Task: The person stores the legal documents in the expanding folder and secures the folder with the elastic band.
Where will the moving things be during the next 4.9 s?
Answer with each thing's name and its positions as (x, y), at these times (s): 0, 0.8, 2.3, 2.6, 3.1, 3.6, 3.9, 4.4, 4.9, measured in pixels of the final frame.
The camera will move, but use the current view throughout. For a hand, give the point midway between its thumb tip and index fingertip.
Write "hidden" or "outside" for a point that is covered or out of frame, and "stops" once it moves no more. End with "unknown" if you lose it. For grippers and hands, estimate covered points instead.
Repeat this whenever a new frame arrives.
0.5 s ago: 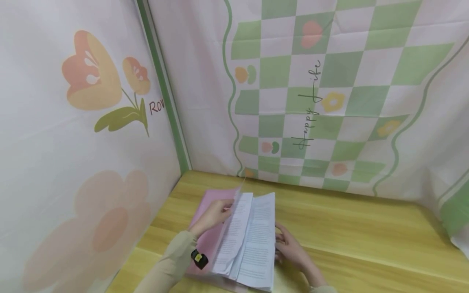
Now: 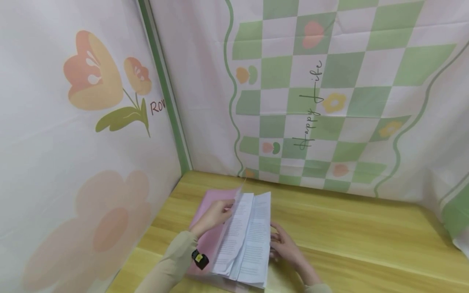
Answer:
left hand: (246, 206) (245, 205) (244, 206) (245, 206) (245, 207) (245, 208) (246, 209) (248, 211) (255, 227)
right hand: (279, 232) (272, 232) (262, 233) (262, 233) (259, 233) (257, 233) (258, 234) (263, 237) (272, 239)

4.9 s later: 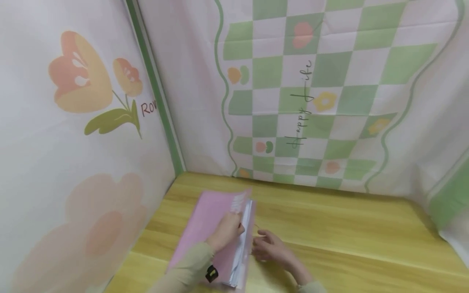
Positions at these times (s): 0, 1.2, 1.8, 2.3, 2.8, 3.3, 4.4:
pink expanding folder: (211, 236) (218, 238) (226, 237) (245, 242) (251, 244) stops
thin elastic cord loop: (257, 229) (262, 240) (263, 239) (272, 235) (275, 236) (269, 238) hidden
left hand: (250, 226) (240, 233) (250, 235) (268, 239) stops
right hand: (267, 237) (277, 236) (274, 240) (282, 236) (285, 238) (279, 239) (272, 236)

